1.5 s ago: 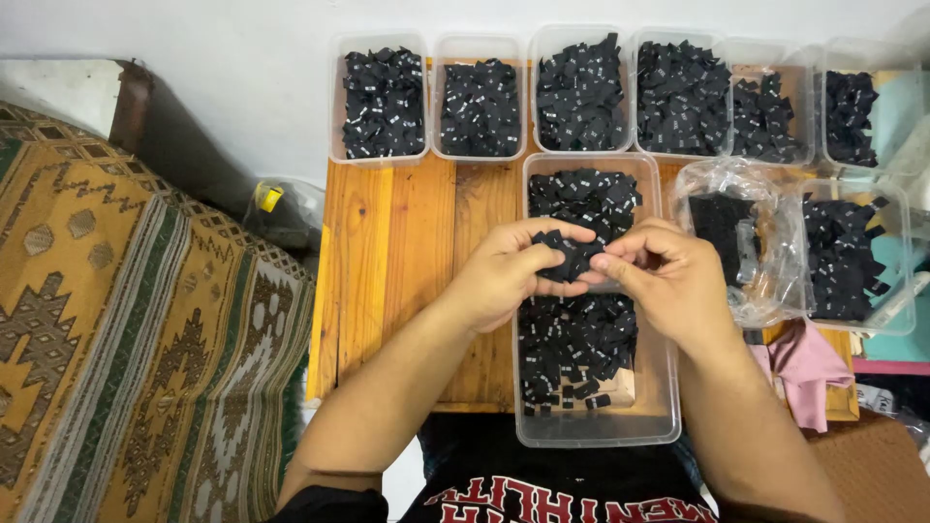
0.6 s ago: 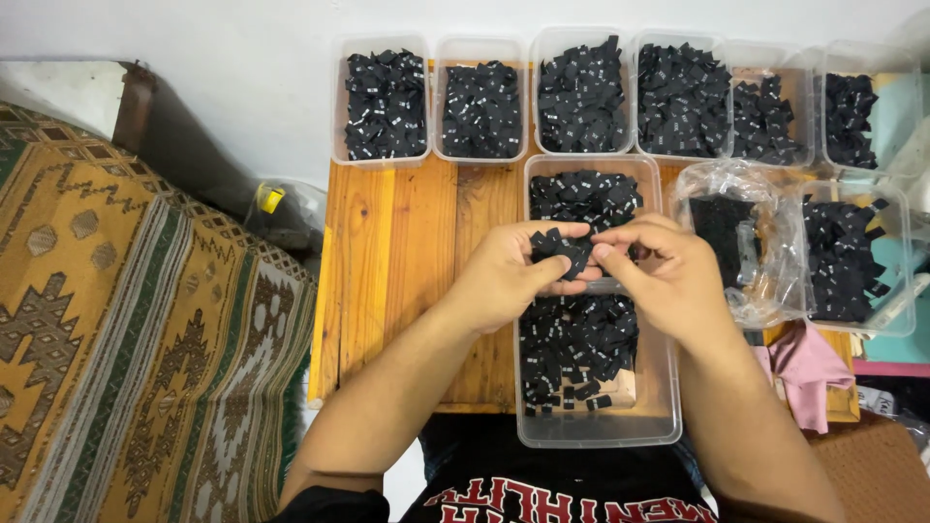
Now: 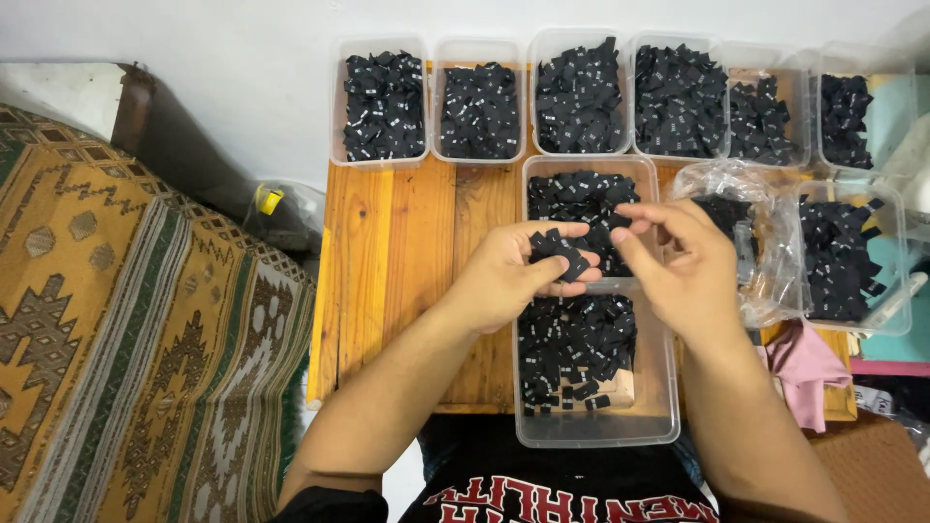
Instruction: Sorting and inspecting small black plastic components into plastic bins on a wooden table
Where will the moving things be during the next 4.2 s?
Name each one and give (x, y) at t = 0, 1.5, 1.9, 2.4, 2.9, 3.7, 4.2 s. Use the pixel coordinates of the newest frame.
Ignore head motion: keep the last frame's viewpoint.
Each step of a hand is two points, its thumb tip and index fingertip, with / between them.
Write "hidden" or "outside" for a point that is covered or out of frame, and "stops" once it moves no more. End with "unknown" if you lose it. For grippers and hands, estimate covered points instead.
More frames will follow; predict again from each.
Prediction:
left hand: (569, 264)/(590, 230) (568, 263)/(585, 214) (569, 267)/(588, 218) (571, 268)/(591, 220) (567, 269)/(590, 220) (573, 269)/(590, 213) (567, 264)/(581, 211)
right hand: (615, 233)/(619, 212) (582, 258)/(583, 242) (589, 249)/(591, 243) (579, 260)/(584, 249) (619, 232)/(625, 232) (597, 254)/(597, 251) (601, 248)/(601, 236)

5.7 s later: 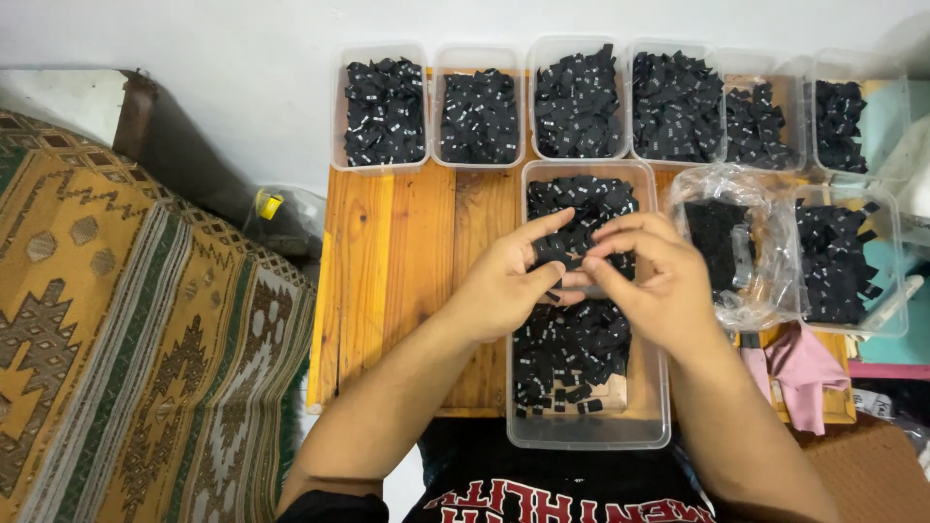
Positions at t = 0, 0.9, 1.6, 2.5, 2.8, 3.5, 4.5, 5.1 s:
right hand: (590, 260)/(592, 254) (568, 280)/(570, 277) (573, 263)/(573, 242) (611, 234)/(611, 226) (587, 255)/(591, 240) (595, 254)/(598, 250) (578, 260)/(580, 257) (585, 253)/(586, 250)

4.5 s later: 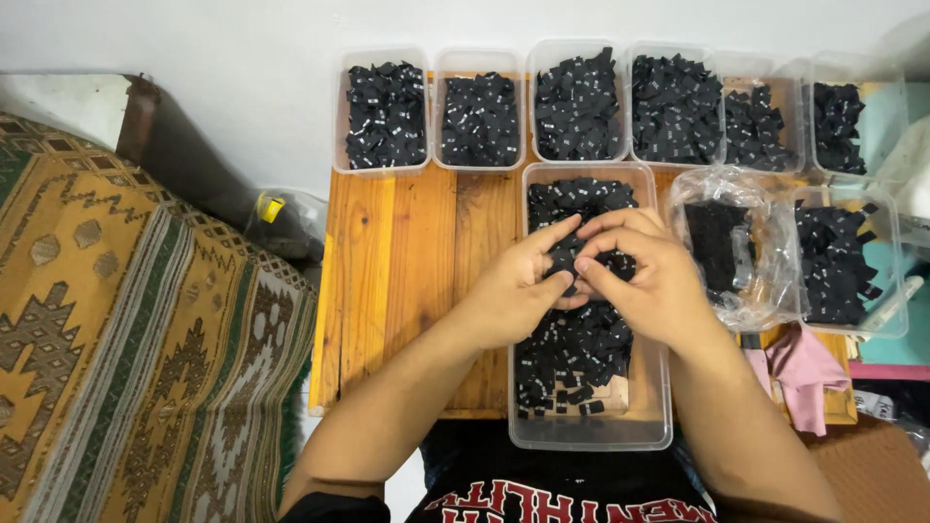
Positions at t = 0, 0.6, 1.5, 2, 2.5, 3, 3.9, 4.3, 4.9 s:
left hand: (573, 276)/(581, 215) (575, 279)/(580, 210) (575, 283)/(562, 204) (574, 276)/(569, 202) stops
right hand: (580, 261)/(582, 258) (587, 254)/(587, 251) (570, 273)/(572, 266) (608, 236)/(607, 226) (575, 271)/(582, 257) (587, 260)/(594, 253) (594, 251)/(595, 241) (592, 254)/(594, 247) (586, 261)/(588, 255)

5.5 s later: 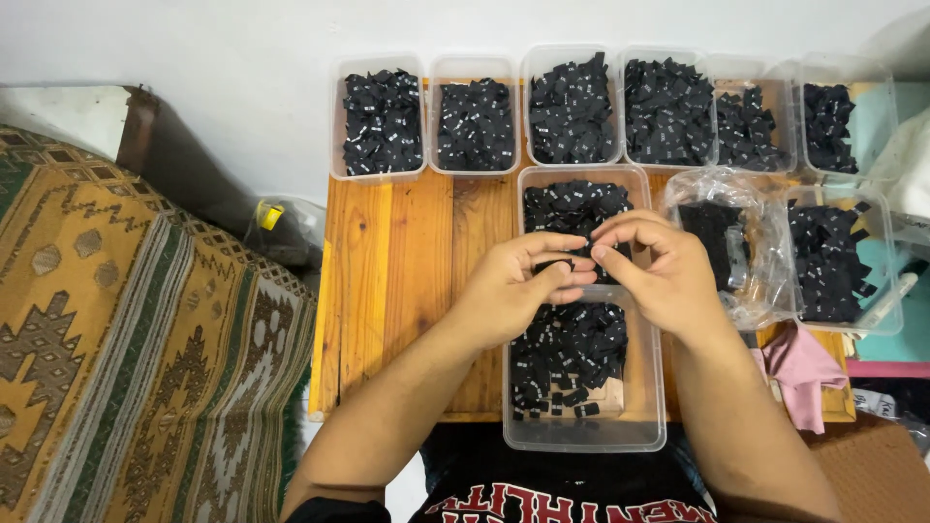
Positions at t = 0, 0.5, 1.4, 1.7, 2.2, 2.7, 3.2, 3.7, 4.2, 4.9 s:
bunch of small black pieces: (552, 269) (535, 247) (548, 253) (548, 257) (544, 262) (546, 256) (553, 259) (549, 262) hidden hidden
left hand: (567, 267)/(586, 238) (544, 249)/(565, 218) (552, 257)/(569, 219) (562, 259)/(570, 218) (566, 260)/(572, 219) (544, 262)/(568, 221) (559, 264)/(571, 218) (543, 283)/(565, 205) (539, 256)/(562, 218) (527, 225)/(544, 214)
right hand: (593, 250)/(595, 250) (608, 243)/(613, 243) (581, 257)/(584, 244) (582, 257)/(587, 250) (585, 259)/(588, 242) (608, 237)/(607, 231) (579, 255)/(580, 247) (569, 265)/(566, 246) (597, 245)/(601, 241) (613, 354)/(595, 330)

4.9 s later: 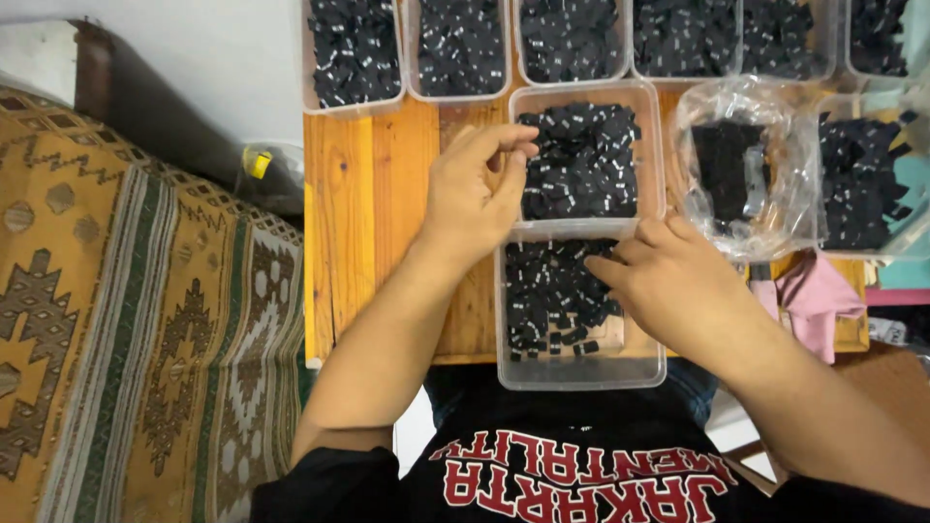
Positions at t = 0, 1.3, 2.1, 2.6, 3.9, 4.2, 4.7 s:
bunch of small black pieces: hidden (601, 275) (557, 222) (554, 216) (546, 209) (540, 205) (539, 197)
left hand: (519, 152)/(537, 137) (575, 221)/(596, 185) (547, 170)/(595, 188) (558, 183)/(583, 180) (546, 198)/(574, 177) (544, 199)/(579, 172) (541, 194)/(568, 157)
right hand: (615, 292)/(597, 267) (592, 289)/(584, 270) (588, 229)/(560, 203) (590, 202)/(577, 178) (574, 186)/(570, 168) (591, 163)/(592, 154) (567, 193)/(568, 181)

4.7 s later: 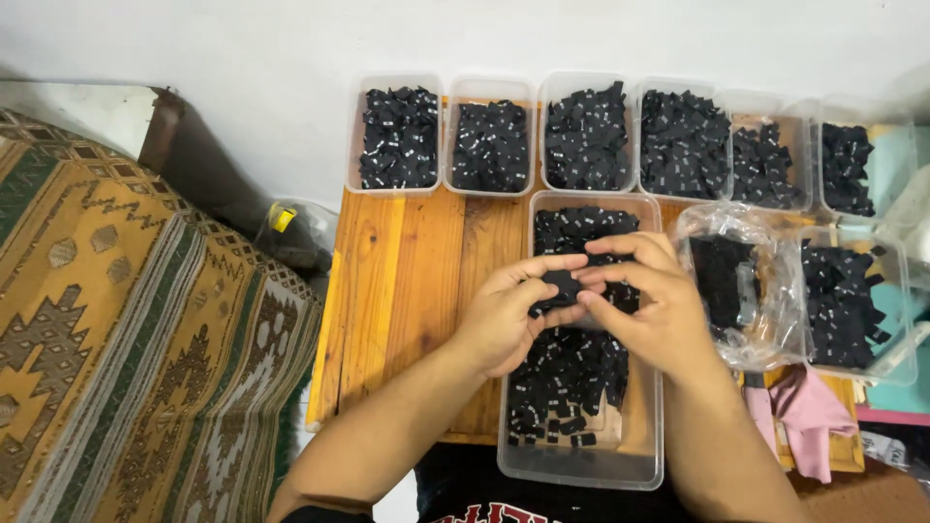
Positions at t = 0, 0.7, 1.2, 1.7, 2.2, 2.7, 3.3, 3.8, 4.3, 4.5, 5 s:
right hand: (581, 291)/(584, 281) (615, 256)/(618, 260) (585, 285)/(590, 280) (590, 282)/(593, 286) (593, 279)/(591, 289) (584, 291)/(591, 293) (729, 268)/(720, 268) (772, 301)/(762, 295) (716, 276)/(712, 245) (613, 299)/(606, 265) (587, 280)/(590, 277)

